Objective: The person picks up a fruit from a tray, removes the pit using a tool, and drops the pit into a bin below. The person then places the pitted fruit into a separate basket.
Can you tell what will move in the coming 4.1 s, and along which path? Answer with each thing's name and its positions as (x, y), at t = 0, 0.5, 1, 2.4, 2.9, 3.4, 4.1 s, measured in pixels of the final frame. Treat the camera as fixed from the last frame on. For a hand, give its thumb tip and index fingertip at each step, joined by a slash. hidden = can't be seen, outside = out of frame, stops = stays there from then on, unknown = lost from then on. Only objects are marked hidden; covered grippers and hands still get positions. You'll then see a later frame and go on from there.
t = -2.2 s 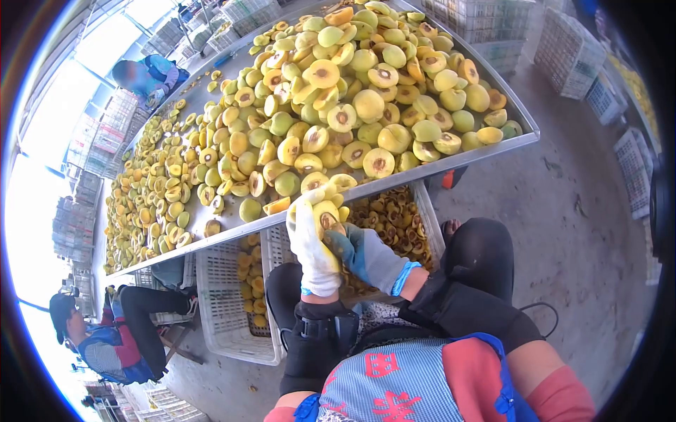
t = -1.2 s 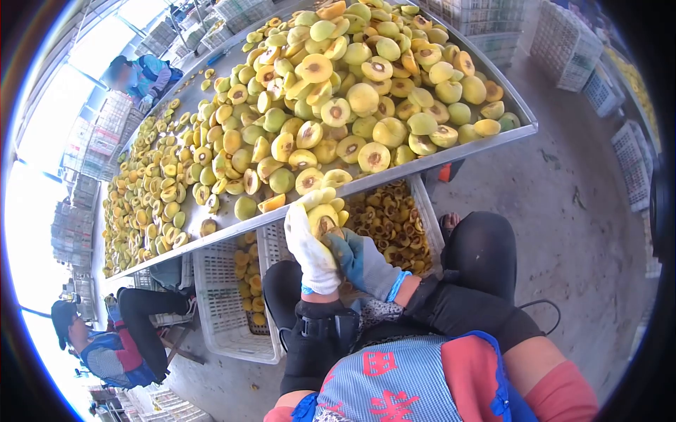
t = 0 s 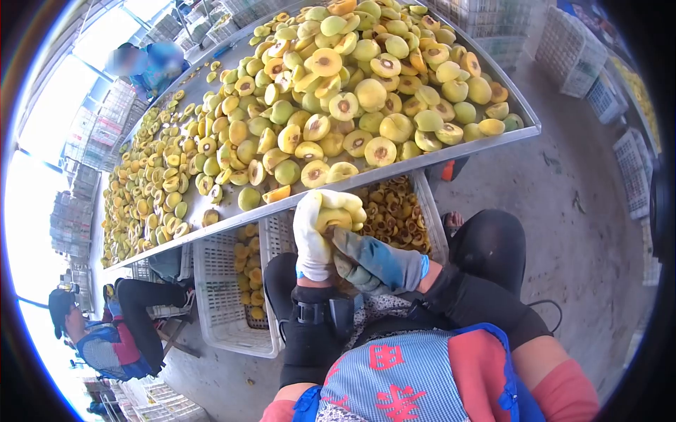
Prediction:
metal pitting tool: hidden (331, 234) (336, 207) (331, 228) hidden hidden (340, 236)
yellow peach half: (334, 220) (230, 238) hidden hidden hidden hidden hidden
green peach half: (249, 197) (249, 197) (246, 189) (328, 218) (332, 222) (339, 224) (336, 226)
left hand: (311, 194)/(343, 202) (213, 225)/(214, 216) (260, 191)/(240, 186) (307, 190)/(332, 194) (317, 194)/(337, 190) (326, 193)/(350, 195) (318, 192)/(342, 188)
right hand: (340, 238)/(340, 273) (340, 235)/(342, 271) (345, 217)/(338, 241) (331, 236)/(328, 250) (335, 234)/(343, 270) (344, 235)/(352, 275) (343, 238)/(343, 264)

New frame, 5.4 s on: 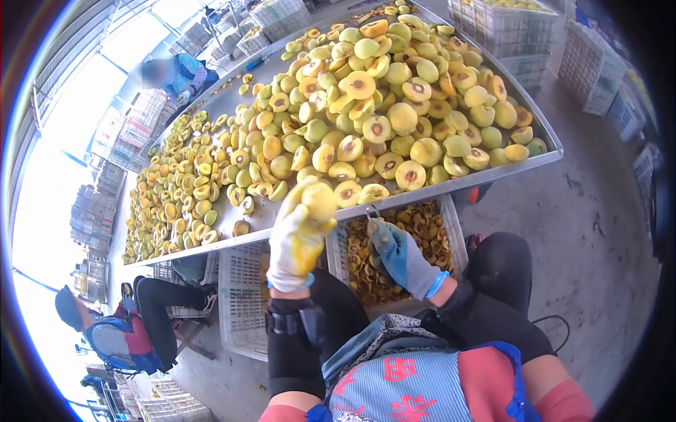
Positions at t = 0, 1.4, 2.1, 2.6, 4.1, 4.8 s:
metal pitting tool: (373, 214) hidden (362, 244) (374, 221) hidden hidden
pale yellow peach half: (319, 200) (367, 248) hidden hidden hidden hidden
orange peach half: (310, 212) (310, 212) (314, 203) (316, 196) (371, 236) (369, 239)
left hand: (301, 208)/(308, 181) (355, 219)/(380, 238) (294, 202)/(285, 216) (319, 198)/(312, 189) (352, 218)/(379, 230) (347, 224)/(370, 241)
right hand: (374, 232)/(364, 233) (366, 258)/(375, 295) (369, 246)/(374, 275) (378, 246)/(373, 232) (365, 262)/(369, 286) (377, 254)/(386, 283)

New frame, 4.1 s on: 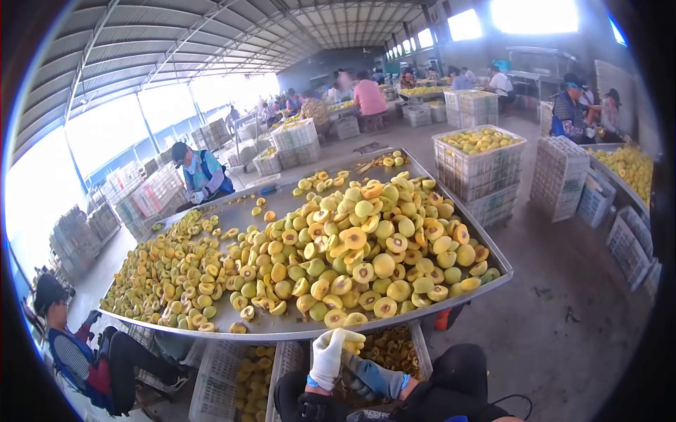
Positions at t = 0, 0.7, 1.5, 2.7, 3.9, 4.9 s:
left hand: (340, 329)/(358, 339) (337, 332)/(351, 345) (244, 323)/(232, 315) (335, 326)/(348, 318) (337, 323)/(353, 327) (329, 307)/(315, 296)
right hand: (346, 362)/(347, 380) (355, 357)/(360, 378) (358, 347)/(361, 365) (349, 346)/(347, 345) (348, 353)/(341, 365) (361, 344)/(359, 367)

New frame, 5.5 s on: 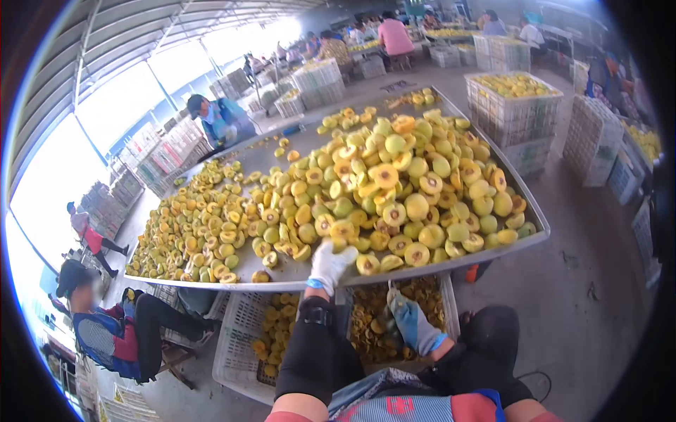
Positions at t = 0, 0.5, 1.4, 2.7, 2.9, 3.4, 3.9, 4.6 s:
metal pitting tool: (390, 286) (384, 278) hidden hidden (367, 308) (378, 297) (389, 286) hidden
yellow-green peach half: (338, 245) (372, 277) (377, 286) (379, 298) (347, 289) hidden hidden hidden
pale yellow peach half: (368, 264) (368, 264) (368, 264) (368, 264) (368, 264) (368, 264) (374, 259) (366, 295)
left hand: (353, 249)/(345, 245) (366, 268)/(378, 255) (375, 277)/(384, 268) (376, 278)/(390, 289) (333, 267)/(344, 272) (367, 270)/(362, 251) (379, 261)/(371, 255) (373, 285)/(373, 280)
right hand: (391, 299)/(382, 307) (383, 292)/(382, 291) (383, 303)/(374, 298) (377, 309)/(374, 335) (375, 304)/(368, 332) (373, 302)/(370, 332) (395, 287)/(383, 317) (378, 306)/(364, 315)

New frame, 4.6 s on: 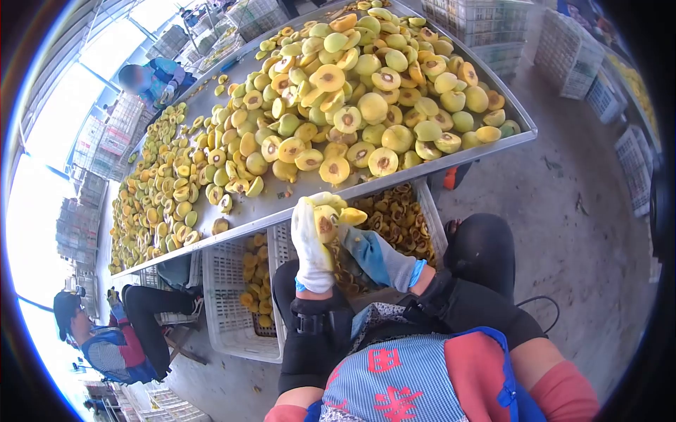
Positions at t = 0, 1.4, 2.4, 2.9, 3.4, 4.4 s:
metal pitting tool: hidden hidden (356, 210) (351, 196) (347, 215) hidden
pale yellow peach half: (325, 222) (343, 230) hidden hidden hidden hidden
golden peach half: (335, 170) (335, 170) (335, 170) (338, 192) (341, 207) (353, 223)
left hand: (332, 208)/(332, 202) (330, 200)/(356, 220) (328, 162)/(311, 165) (325, 181)/(333, 171) (308, 189)/(341, 182) (342, 194)/(364, 198)
right hand: (344, 234)/(331, 247) (345, 241)/(353, 275) (362, 215)/(352, 249) (356, 215)/(347, 218) (346, 224)/(344, 226) (348, 235)/(359, 265)

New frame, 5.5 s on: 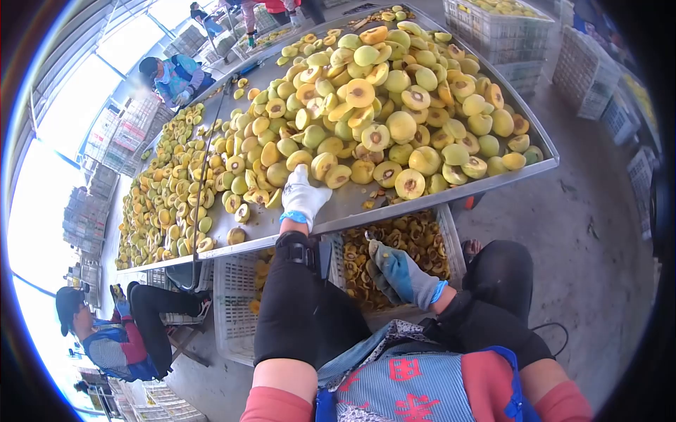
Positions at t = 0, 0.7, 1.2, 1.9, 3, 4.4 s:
metal pitting tool: (369, 237) (374, 224) (380, 228) (384, 233) hidden (378, 231)
yellow peach half: hidden (364, 219) (371, 223) (373, 225) (395, 230) hidden
left hand: (327, 184)/(301, 165) (348, 208)/(366, 192) (345, 207)/(376, 197) (352, 212)/(374, 195) (386, 212)/(403, 219) (332, 187)/(317, 170)
right hand: (375, 252)/(368, 268) (374, 239)/(367, 235) (381, 241)/(370, 239) (388, 243)/(374, 241) (389, 247)/(392, 288) (378, 244)/(370, 246)

